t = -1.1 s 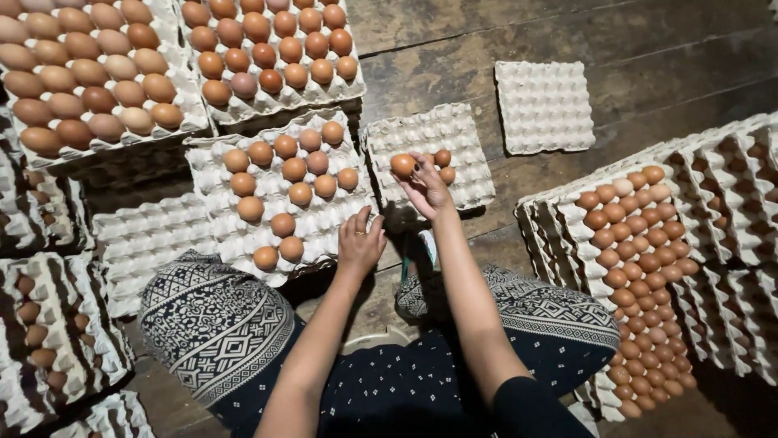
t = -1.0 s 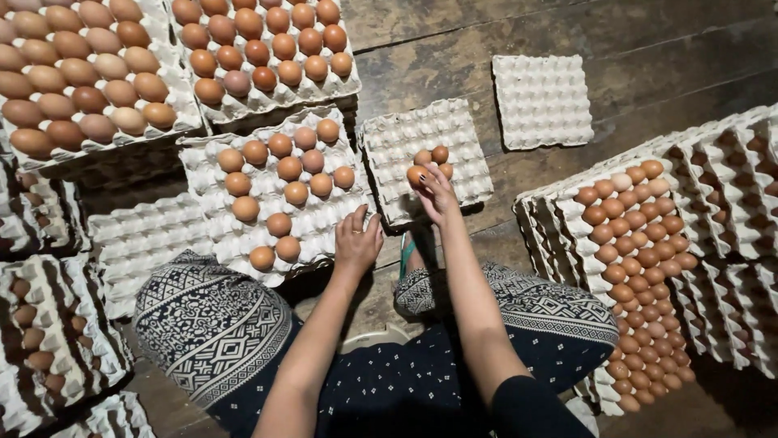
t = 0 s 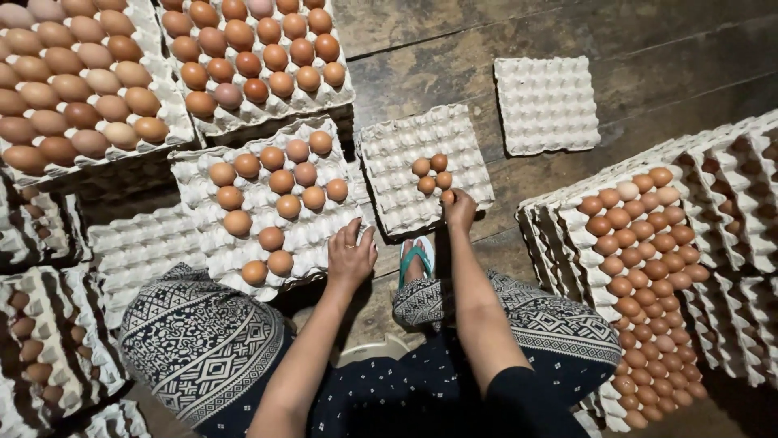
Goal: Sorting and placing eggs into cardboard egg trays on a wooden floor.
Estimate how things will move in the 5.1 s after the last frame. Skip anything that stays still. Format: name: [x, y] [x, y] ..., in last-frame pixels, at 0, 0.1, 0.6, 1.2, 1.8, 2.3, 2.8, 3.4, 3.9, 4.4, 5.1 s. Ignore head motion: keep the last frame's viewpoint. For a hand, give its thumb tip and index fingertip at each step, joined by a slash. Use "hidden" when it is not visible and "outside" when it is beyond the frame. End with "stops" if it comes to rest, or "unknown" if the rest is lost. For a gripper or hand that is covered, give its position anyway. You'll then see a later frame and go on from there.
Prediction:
brown egg: [254, 273] [254, 273] [254, 273] [253, 275] [202, 300] [175, 342] [123, 435] outside outside outside hidden
brown egg: [271, 238] [271, 238] [271, 238] [271, 238] [271, 238] [268, 247] [186, 336] [194, 380] [225, 339] [265, 319] [454, 207]
brown egg: [281, 263] [281, 263] [281, 263] [271, 270] [302, 247] [272, 288] [231, 342] [235, 373] [265, 339] [308, 344] [460, 232]
left hand: [374, 240]/[372, 227] [374, 239]/[373, 226] [370, 246]/[368, 232] [259, 291]/[243, 267] [218, 308]/[193, 289] [171, 350]/[162, 321] outside/[103, 424] outside outside outside [262, 268]/[220, 243]
right hand: [446, 195]/[449, 190] [448, 192]/[451, 188] [377, 183]/[379, 181] [280, 285]/[266, 266] [280, 239]/[281, 234] [275, 260]/[261, 241] [184, 365]/[157, 347] [168, 393]/[172, 398] [210, 344]/[221, 356] [269, 353]/[248, 316] [452, 213]/[457, 204]

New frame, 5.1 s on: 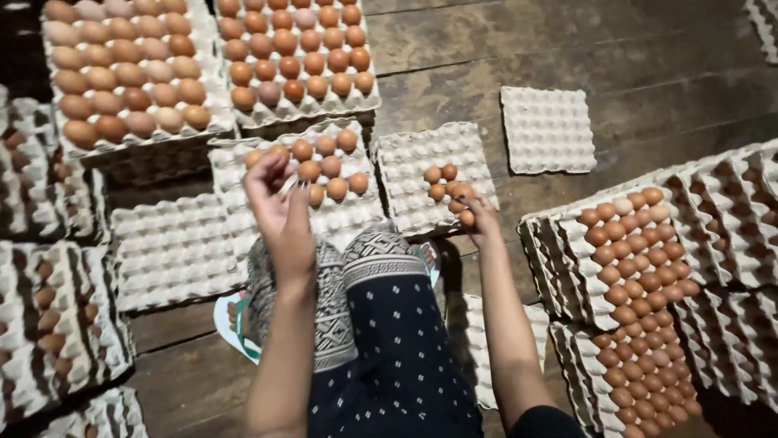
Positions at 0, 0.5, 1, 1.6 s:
brown egg: [463, 193] [451, 191] [441, 188] hidden
brown egg: [468, 218] [439, 206] hidden hidden
left hand: [307, 186]/[275, 158] [322, 159]/[307, 149] [243, 165]/[229, 159] [205, 174]/[192, 170]
right hand: [461, 197]/[466, 190] [434, 211]/[443, 203] [431, 190]/[443, 178] [408, 184]/[416, 174]

